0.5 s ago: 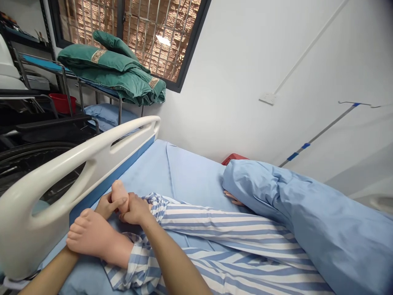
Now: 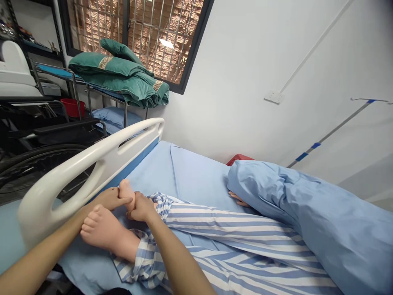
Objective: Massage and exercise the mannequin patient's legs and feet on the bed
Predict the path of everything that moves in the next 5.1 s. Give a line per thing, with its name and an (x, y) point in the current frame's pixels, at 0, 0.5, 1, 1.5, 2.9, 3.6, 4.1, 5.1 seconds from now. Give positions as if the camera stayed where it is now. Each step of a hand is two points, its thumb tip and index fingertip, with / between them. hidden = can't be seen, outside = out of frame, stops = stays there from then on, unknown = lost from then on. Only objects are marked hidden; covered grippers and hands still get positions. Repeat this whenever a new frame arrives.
mannequin's bare foot: (127, 194) (127, 195) (128, 194) (128, 196) (133, 205) stops
left hand: (126, 195)/(117, 202) (111, 201)/(117, 206) (101, 217)/(109, 215) (88, 218)/(101, 222) (106, 232)/(105, 221) (103, 234)/(102, 232) unknown
right hand: (127, 217)/(134, 198) (127, 216)/(134, 199) (129, 214)/(134, 198) (129, 216)/(135, 199) (114, 261)/(119, 231) stops

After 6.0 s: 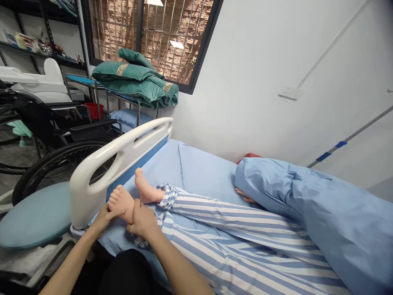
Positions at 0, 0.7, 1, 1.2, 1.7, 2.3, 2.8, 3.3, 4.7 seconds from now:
left hand: (124, 211)/(119, 212) (128, 204)/(125, 196) (127, 206)/(126, 198) (127, 208)/(125, 206) (124, 211)/(114, 225) (147, 226)/(144, 233) (135, 216)/(130, 224) (174, 183)/(174, 180) (174, 175)/(176, 176)
right hand: (130, 228)/(135, 208) (130, 228)/(135, 207) (130, 225)/(135, 207) (128, 225)/(135, 207) (124, 211)/(128, 200) (170, 202)/(168, 194) (163, 200)/(162, 190) (180, 186)/(177, 186) (180, 177)/(178, 185)

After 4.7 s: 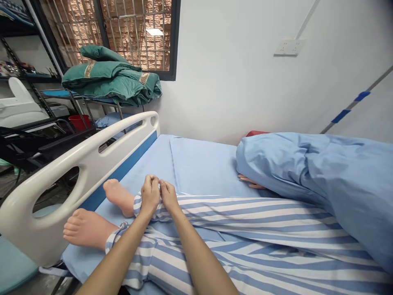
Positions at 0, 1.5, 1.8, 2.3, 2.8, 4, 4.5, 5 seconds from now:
left hand: (153, 181)/(156, 181) (171, 176)/(171, 186) (174, 183)/(175, 192) (175, 186)/(177, 193) (190, 176)/(189, 186) (200, 181)/(200, 191) (206, 185)/(208, 194) (209, 188)/(210, 196)
right hand: (161, 181)/(160, 191) (176, 177)/(176, 187) (177, 178)/(178, 187) (185, 182)/(186, 192) (195, 179)/(193, 189) (206, 180)/(206, 190) (211, 179)/(212, 188) (220, 182)/(220, 192)

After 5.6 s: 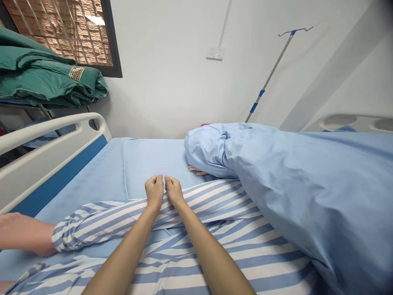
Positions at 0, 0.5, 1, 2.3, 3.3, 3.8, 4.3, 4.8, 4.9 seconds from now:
left hand: (160, 178)/(160, 187) (163, 185)/(166, 193) (165, 185)/(166, 195) (180, 182)/(183, 188) (193, 178)/(196, 187) (189, 183)/(190, 193) (82, 202)/(82, 214) (85, 209)/(88, 217) (85, 210)/(88, 217)
right hand: (165, 176)/(166, 187) (165, 176)/(167, 186) (177, 177)/(177, 187) (189, 175)/(192, 186) (200, 169)/(199, 178) (207, 171)/(204, 178) (205, 173)/(203, 179) (181, 177)/(181, 184) (147, 183)/(149, 192)

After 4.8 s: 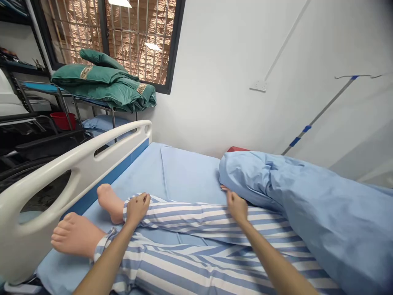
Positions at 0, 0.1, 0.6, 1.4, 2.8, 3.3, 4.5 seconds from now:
left hand: (147, 195)/(147, 202) (147, 195)/(147, 202) (146, 195)/(146, 201) (150, 194)/(151, 199) (163, 190)/(166, 195) (165, 190)/(167, 199) (180, 190)/(181, 199)
right hand: (226, 193)/(224, 199) (199, 189)/(199, 197) (149, 192)/(147, 202) (155, 187)/(155, 197) (167, 188)/(168, 197) (176, 189)/(177, 199) (190, 187)/(192, 197)

